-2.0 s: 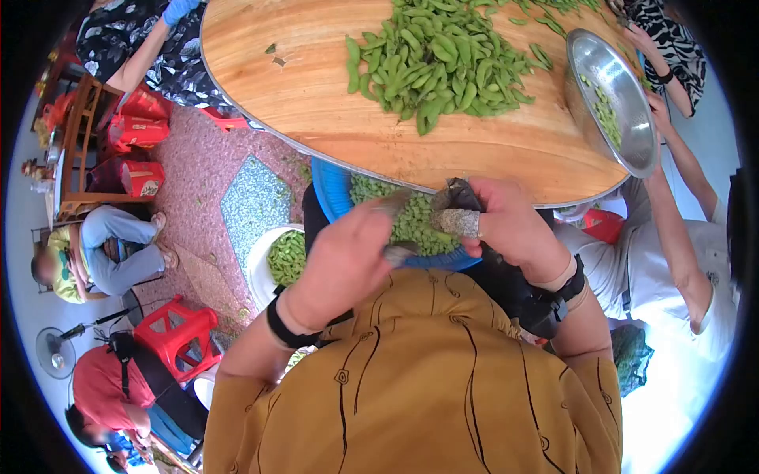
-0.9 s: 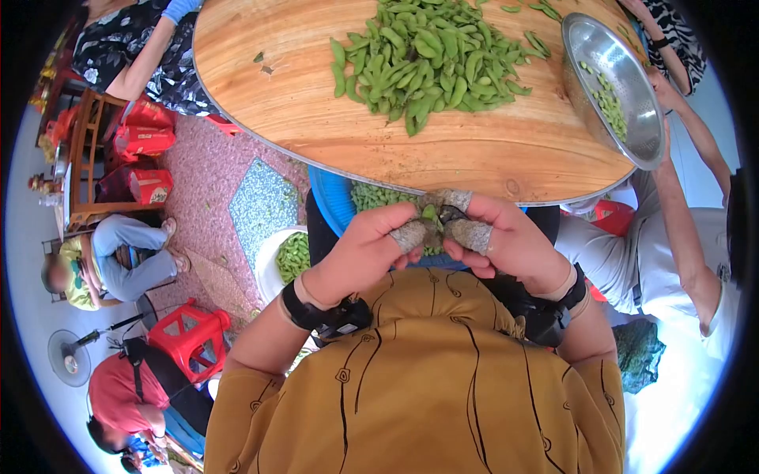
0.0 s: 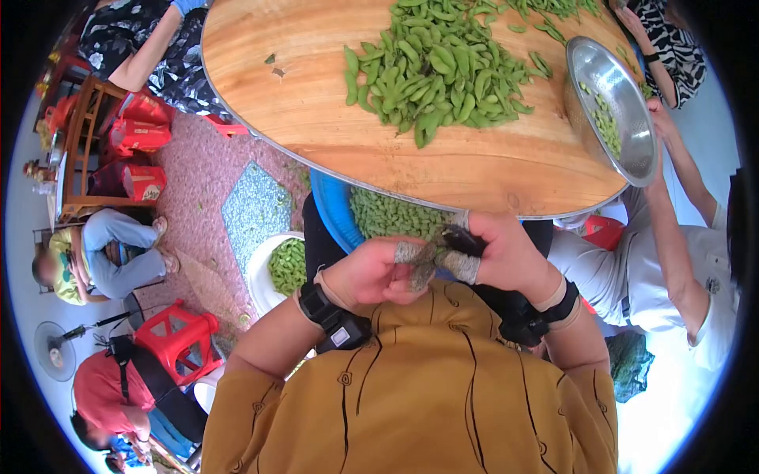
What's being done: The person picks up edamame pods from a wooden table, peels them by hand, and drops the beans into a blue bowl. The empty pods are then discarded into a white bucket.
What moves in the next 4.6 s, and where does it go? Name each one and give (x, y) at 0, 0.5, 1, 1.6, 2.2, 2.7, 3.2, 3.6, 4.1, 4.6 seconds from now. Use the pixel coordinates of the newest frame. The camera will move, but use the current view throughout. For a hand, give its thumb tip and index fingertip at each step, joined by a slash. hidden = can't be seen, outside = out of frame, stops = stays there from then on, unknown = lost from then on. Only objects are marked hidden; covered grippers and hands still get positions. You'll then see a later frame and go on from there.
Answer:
small black peeling knife: (464, 241) (435, 230) (480, 147) (516, 152) (498, 188) (492, 206) (473, 222) (470, 230) (452, 240) (459, 249)
green edamame pod: (429, 252) (329, 263) hidden hidden hidden hidden hidden hidden hidden hidden
green edamame pod: hidden hidden (456, 140) (472, 162) (475, 185) (468, 191) (450, 221) (443, 226) (436, 254) (436, 288)
left hand: (415, 244)/(433, 266) (339, 274)/(328, 288) (373, 256)/(370, 246) (441, 189)/(450, 170) (449, 215)/(460, 215) (443, 216)/(454, 217) (445, 238)/(440, 226) (428, 237)/(436, 238) (410, 274)/(428, 278) (419, 281)/(429, 288)
right hand: (446, 260)/(446, 244) (433, 242)/(440, 225) (471, 157)/(484, 148) (497, 166)/(492, 155) (491, 207)/(480, 196) (496, 232)/(470, 193) (471, 229)/(455, 228) (470, 242)/(456, 241) (458, 256)/(461, 240) (448, 280)/(444, 269)

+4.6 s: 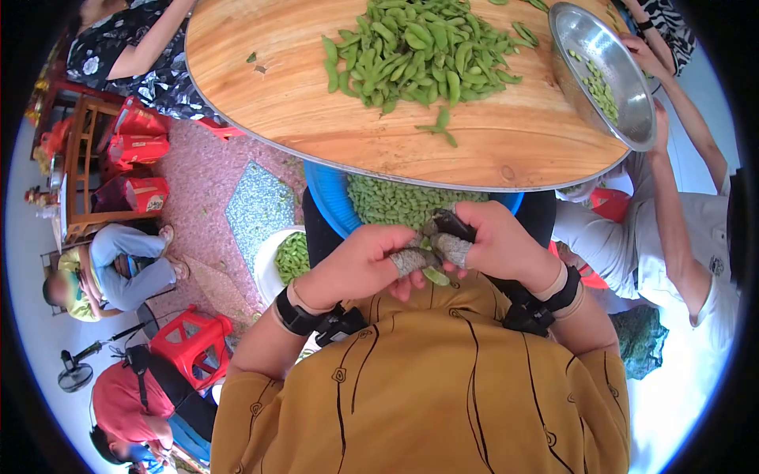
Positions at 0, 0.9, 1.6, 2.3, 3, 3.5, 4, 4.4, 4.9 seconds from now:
small black peeling knife: (453, 225) (485, 197) (467, 194) (457, 206) (451, 195) (445, 203) (446, 212) (456, 215) (450, 211)
green edamame pod: (439, 132) (441, 193) (437, 208) (432, 202) (425, 202) (423, 200) (419, 221) (394, 198) (424, 243)
left hand: (415, 261)/(426, 268) (426, 213)/(440, 215) (424, 221)/(442, 214) (400, 222)/(423, 209) (421, 214)/(420, 201) (401, 222)/(408, 204) (393, 221)/(420, 215) (377, 199)/(393, 186) (414, 235)/(425, 233)
right hand: (444, 258)/(439, 247) (463, 199)/(460, 177) (458, 208)/(446, 192) (464, 226)/(438, 208) (451, 207)/(434, 205) (444, 221)/(428, 219) (447, 229)/(426, 218) (454, 231)/(435, 219) (444, 229)/(442, 224)

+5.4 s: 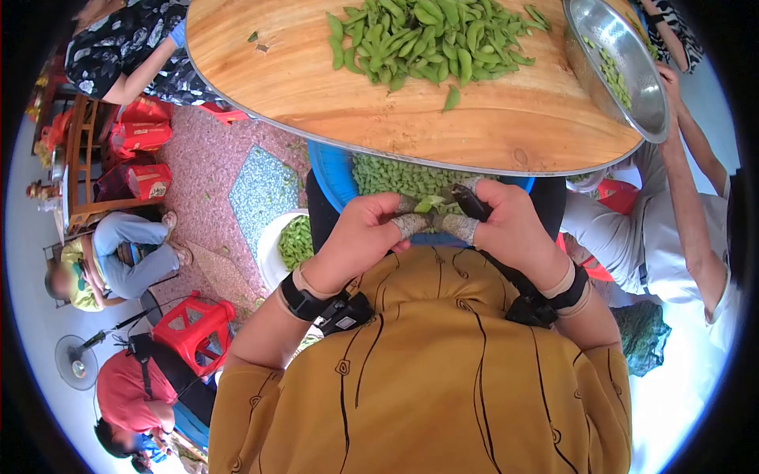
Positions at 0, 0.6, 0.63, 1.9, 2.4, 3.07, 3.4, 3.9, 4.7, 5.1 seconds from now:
small black peeling knife: (470, 203) (461, 197) (462, 196) (463, 194) (443, 225) (449, 212) (459, 89) (487, 148) (486, 177) (478, 195)
green edamame pod: (428, 205) (439, 225) (437, 221) (426, 204) (407, 218) (334, 236) hidden hidden hidden hidden
green edamame pod: (452, 98) (452, 98) (452, 98) (452, 98) (452, 98) (452, 98) (448, 92) (441, 152) (449, 178) (435, 191)
left hand: (415, 224)/(420, 223) (426, 239)/(436, 235) (421, 231)/(433, 227) (403, 221)/(405, 201) (396, 201)/(410, 201) (324, 242)/(333, 223) (341, 245)/(339, 212) (431, 177)/(447, 180) (419, 183)/(432, 174) (424, 185)/(443, 197)
right hand: (459, 210)/(456, 200) (443, 209)/(444, 219) (444, 208)/(445, 217) (449, 196)/(437, 194) (436, 231)/(437, 211) (444, 220)/(452, 207) (451, 102)/(470, 93) (480, 160)/(465, 153) (475, 192)/(448, 162) (477, 217)/(459, 188)

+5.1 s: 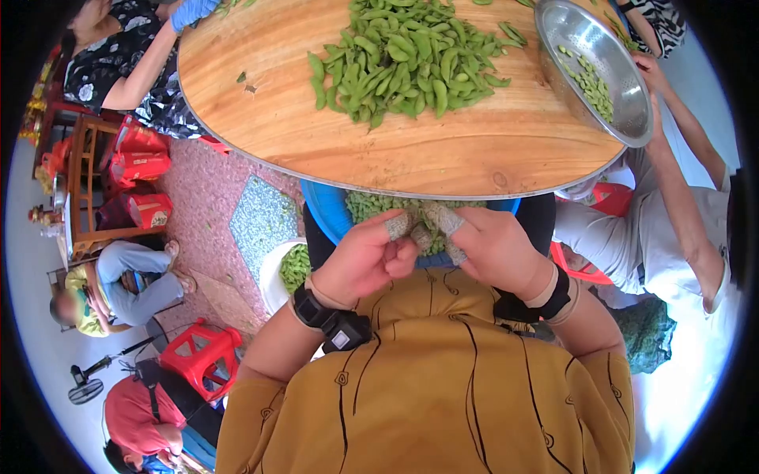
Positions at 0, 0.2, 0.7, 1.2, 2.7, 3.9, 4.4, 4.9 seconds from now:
small black peeling knife: (458, 222) (457, 228) (462, 113) (474, 124) (456, 212) (446, 239) (422, 247) (482, 68)
green edamame pod: (417, 220) (408, 238) hidden hidden hidden hidden hidden hidden
green edamame pod: hidden hidden hidden (443, 117) (428, 211) (419, 255) hidden hidden
left hand: (406, 217)/(424, 227) (396, 226)/(407, 235) (343, 263)/(332, 256) (415, 182)/(424, 168) (415, 231)/(413, 215) (393, 270)/(405, 275) (373, 260)/(375, 257) (334, 268)/(322, 261)
right hand: (459, 243)/(439, 217) (455, 245)/(448, 219) (450, 122)/(469, 110) (456, 136)/(468, 117) (461, 232)/(429, 216) (442, 259)/(444, 253) (424, 260)/(433, 244) (473, 82)/(491, 78)

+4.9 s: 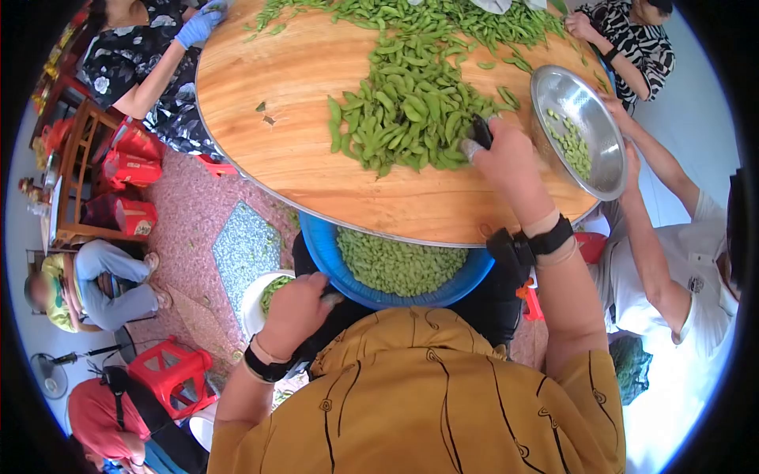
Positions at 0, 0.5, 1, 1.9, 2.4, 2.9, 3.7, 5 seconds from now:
small black peeling knife: (480, 132) (471, 218) (460, 244) (440, 267) (406, 295) (464, 228) (450, 241) (437, 259)
green edamame pod: hidden (442, 231) (436, 235) (412, 278) (383, 296) hidden hidden hidden
short green edamame pod: hidden hidden hidden (447, 236) (447, 236) (447, 236) (415, 247) (419, 254)
left hand: (329, 300)/(317, 292) (441, 250)/(448, 253) (416, 257)/(431, 252) (397, 275)/(409, 283) (379, 298)/(386, 303) (315, 301)/(309, 294) (403, 263)/(417, 263) (409, 268)/(415, 260)
right hand: (472, 144)/(487, 141) (455, 225)/(448, 223) (464, 269)/(446, 232) (422, 285)/(420, 272) (415, 305)/(414, 290) (455, 237)/(459, 221) (444, 257)/(433, 251) (436, 271)/(416, 259)

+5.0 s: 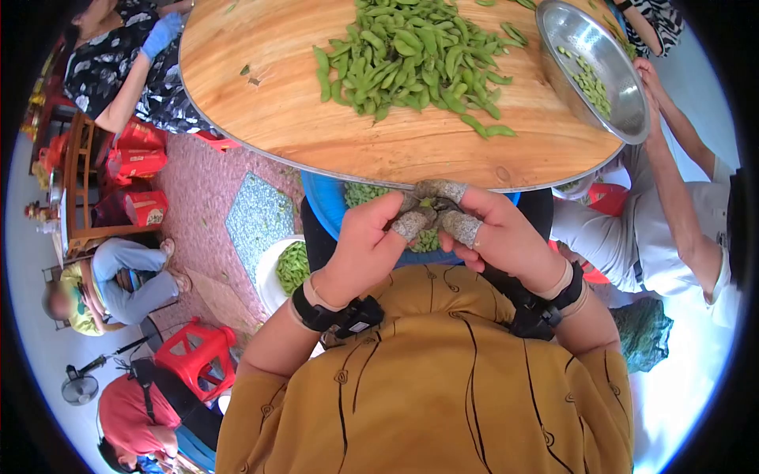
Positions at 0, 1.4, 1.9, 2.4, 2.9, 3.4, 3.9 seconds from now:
small black peeling knife: (447, 207) (462, 204) (448, 234) (443, 218) (444, 225) (442, 228) (518, 265)
short green edamame pod: (427, 204) (431, 222) (422, 232) (417, 230) (418, 234) (407, 235) hidden
left hand: (417, 219)/(423, 210) (423, 229)/(432, 237) (408, 220)/(409, 250) (408, 216)/(419, 236) (407, 227)/(417, 234) (390, 229)/(402, 224) (282, 289)/(268, 281)
right hand: (446, 221)/(423, 208) (442, 225)/(439, 222) (435, 243)/(444, 228) (426, 234)/(427, 237) (429, 240)/(429, 243) (425, 246)/(429, 246) (516, 272)/(525, 260)

